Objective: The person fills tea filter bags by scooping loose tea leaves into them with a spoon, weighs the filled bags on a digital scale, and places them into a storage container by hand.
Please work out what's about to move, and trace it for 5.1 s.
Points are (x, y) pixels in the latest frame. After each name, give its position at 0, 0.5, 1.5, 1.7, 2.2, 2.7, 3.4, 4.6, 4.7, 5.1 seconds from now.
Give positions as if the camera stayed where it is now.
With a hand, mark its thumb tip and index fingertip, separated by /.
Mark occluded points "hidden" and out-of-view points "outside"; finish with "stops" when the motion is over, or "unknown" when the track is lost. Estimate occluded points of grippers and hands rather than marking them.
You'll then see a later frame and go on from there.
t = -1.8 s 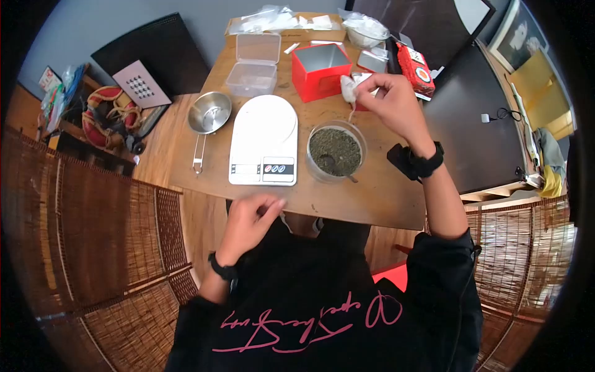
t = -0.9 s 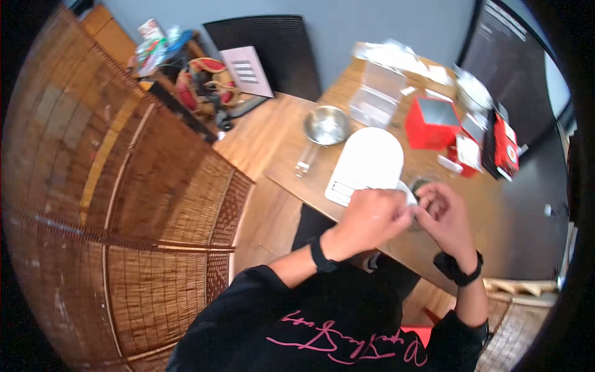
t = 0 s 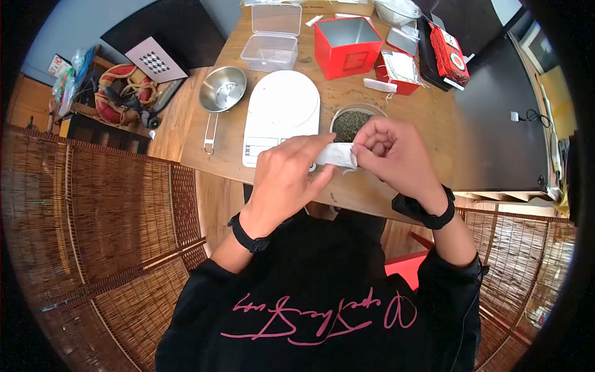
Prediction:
white drawstring tea filter bag: (337, 155) (310, 149) (310, 160) (320, 164) (335, 163) (330, 144) (352, 130) (367, 130) stops
long-handled dark spoon: (363, 160) (363, 160) (381, 132) (383, 127) (378, 142) (394, 132) (413, 117) (415, 111) (411, 115) (404, 114)
left hand: (331, 165)/(331, 136) (309, 159)/(309, 141) (308, 173)/(307, 154) (317, 175)/(317, 157) (336, 175)/(334, 161) (330, 157)/(326, 142) (357, 141)/(351, 119) (357, 131)/(366, 113) (357, 131)/(365, 114) (351, 132)/(360, 114)
right hand: (355, 150)/(358, 149) (377, 173)/(382, 148) (399, 129)/(394, 126) (396, 125)/(391, 123) (397, 132)/(387, 136) (422, 122)/(406, 126) (450, 105)/(432, 108) (448, 94)/(430, 103) (439, 96)/(423, 106) (430, 95)/(416, 104)

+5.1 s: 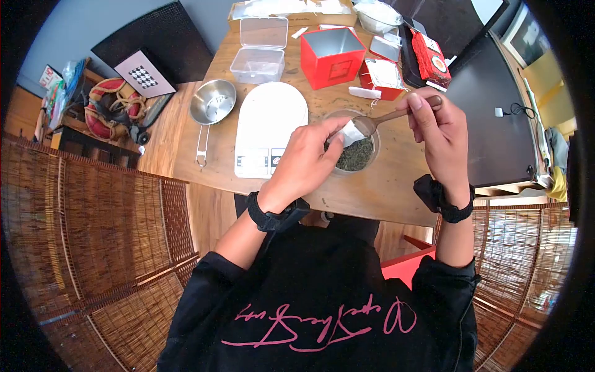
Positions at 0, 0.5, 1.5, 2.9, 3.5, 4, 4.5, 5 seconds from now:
white drawstring tea filter bag: (350, 134) (344, 133) (337, 134) (332, 136) (338, 140) (338, 142) (342, 140) (340, 136)
long-handled dark spoon: (389, 116) (376, 120) (413, 178) (380, 139) (394, 122) (388, 131) (382, 135) (394, 134)
left hand: (339, 137)/(347, 120) (343, 136)/(342, 120) (326, 133)/(324, 121) (327, 128)/(326, 120) (332, 131)/(328, 123) (334, 133)/(333, 125) (340, 131)/(339, 124) (332, 128)/(332, 122)
right hand: (412, 96)/(399, 106) (397, 102)/(387, 111) (409, 228)/(407, 232) (395, 126)/(385, 124) (424, 106)/(411, 102) (413, 120)/(403, 112) (395, 125)/(386, 120) (414, 120)/(406, 114)

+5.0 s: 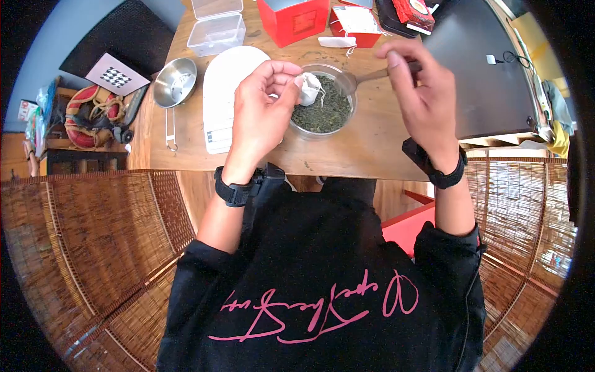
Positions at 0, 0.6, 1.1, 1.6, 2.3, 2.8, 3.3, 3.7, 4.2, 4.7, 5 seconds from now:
white drawstring tea filter bag: (310, 89) (320, 88) (319, 96) (324, 99) (325, 97) (321, 89) (318, 86) (316, 85) (327, 92) stops
long-handled dark spoon: (371, 76) (367, 99) (388, 92) (380, 81) (361, 85) (380, 69) (367, 92) (372, 95) (390, 77) (382, 79) (375, 81)
left hand: (298, 82)/(298, 75) (310, 77)/(309, 70) (311, 88)/(307, 78) (320, 86)/(313, 76) (323, 86)/(318, 76) (315, 82)/(313, 72) (308, 78)/(307, 71) (306, 77)/(305, 70) (322, 82)/(317, 74) stops
right hand: (392, 57)/(381, 51) (383, 85)/(370, 82) (423, 81)/(410, 77) (418, 64)/(405, 56) (392, 67)/(380, 59) (417, 54)/(404, 48) (383, 79)/(374, 78) (392, 79)/(382, 78) (430, 63)/(416, 57) (418, 66)/(407, 56) (405, 73)/(396, 63)

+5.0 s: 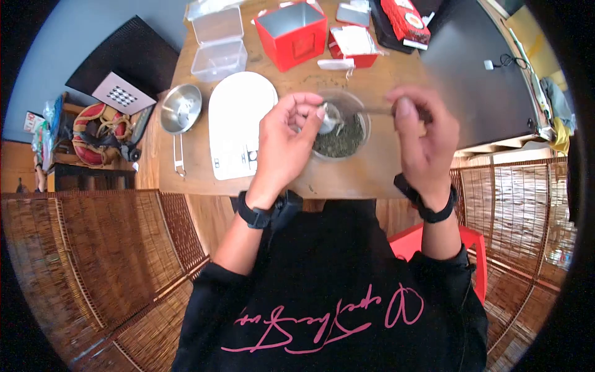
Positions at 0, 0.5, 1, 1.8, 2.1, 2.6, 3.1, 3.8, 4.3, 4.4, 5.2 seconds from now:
long-handled dark spoon: (370, 111) (377, 114) (383, 123) (369, 132) (372, 131) (397, 117) (392, 109) (375, 105) (371, 105) (364, 111) (354, 111)
left hand: (320, 112)/(318, 103) (322, 115)/(321, 104) (312, 103)/(315, 95) (316, 114)/(316, 101) (316, 110)/(316, 105) (316, 110)/(311, 98) (327, 117)/(322, 104) (323, 115)/(321, 103) stops
right hand: (398, 101)/(390, 92) (393, 109)/(384, 102) (402, 112)/(397, 107) (384, 119)/(375, 117) (393, 116)/(382, 114) (429, 106)/(418, 102) (430, 94)/(418, 89) (401, 89)/(390, 83) (398, 86)/(388, 81) (388, 90)/(377, 87) (367, 100)/(359, 94)

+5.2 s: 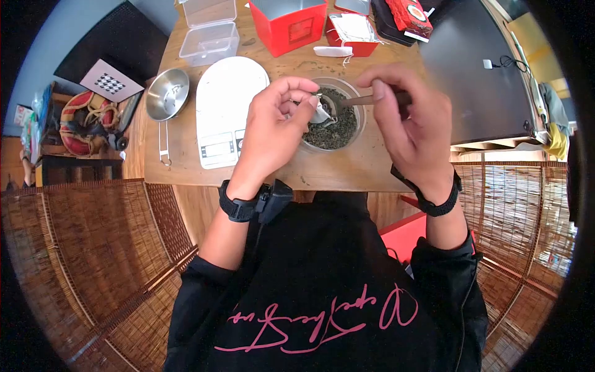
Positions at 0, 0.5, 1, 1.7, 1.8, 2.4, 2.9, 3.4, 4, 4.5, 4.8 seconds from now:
long-handled dark spoon: (357, 100) (354, 102) (353, 103) (356, 101) (377, 86) (365, 109) (377, 99) (380, 86) (372, 84) (370, 81) (357, 90)
left hand: (315, 102)/(316, 93) (315, 110)/(309, 114) (314, 111)/(314, 112) (310, 111)/(312, 113) (306, 105)/(306, 110) (297, 106)/(302, 109) (299, 104)/(301, 106) (313, 104)/(311, 109) stops
right hand: (372, 89)/(363, 82) (372, 86)/(363, 79) (373, 83)/(362, 78) (372, 82)/(361, 73) (396, 64)/(386, 53) (381, 92)/(371, 90) (406, 81)/(395, 78) (419, 63)/(404, 58) (402, 62)/(390, 54) (393, 57)/(382, 52) (380, 65)/(369, 62)

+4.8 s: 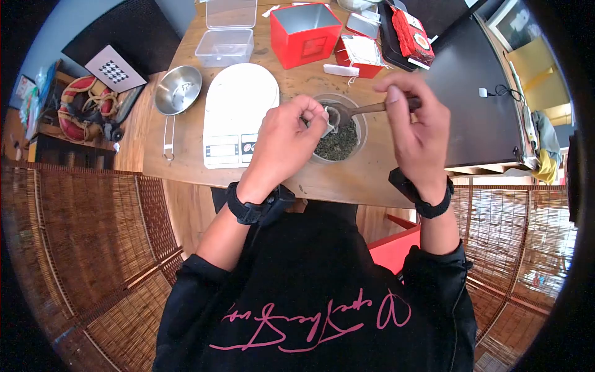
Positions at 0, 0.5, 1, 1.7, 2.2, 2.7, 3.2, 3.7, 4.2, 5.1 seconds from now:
white drawstring tea filter bag: (330, 121) (330, 120) (325, 119) (336, 123) (347, 130) (350, 126) (339, 117) (327, 118) (331, 124) (229, 47)
long-handled dark spoon: (368, 109) (367, 111) (371, 100) (355, 156) stops
left hand: (320, 118)/(319, 119) (321, 117)/(320, 119) (312, 115)/(313, 116) (325, 123)/(322, 122) (337, 127)/(341, 111) (326, 135)/(327, 115) (341, 132)/(339, 99) (334, 130)/(329, 105) (341, 130)/(334, 99) (214, 30)/(210, 28)
right hand: (390, 90)/(381, 85) (385, 96)/(377, 91) (392, 107)/(391, 102) (358, 140)/(366, 114) (341, 139)/(344, 105) (351, 134)/(358, 109) (357, 127)/(358, 109) (364, 115)/(363, 114) (358, 105)/(359, 106) (440, 117)/(432, 103)

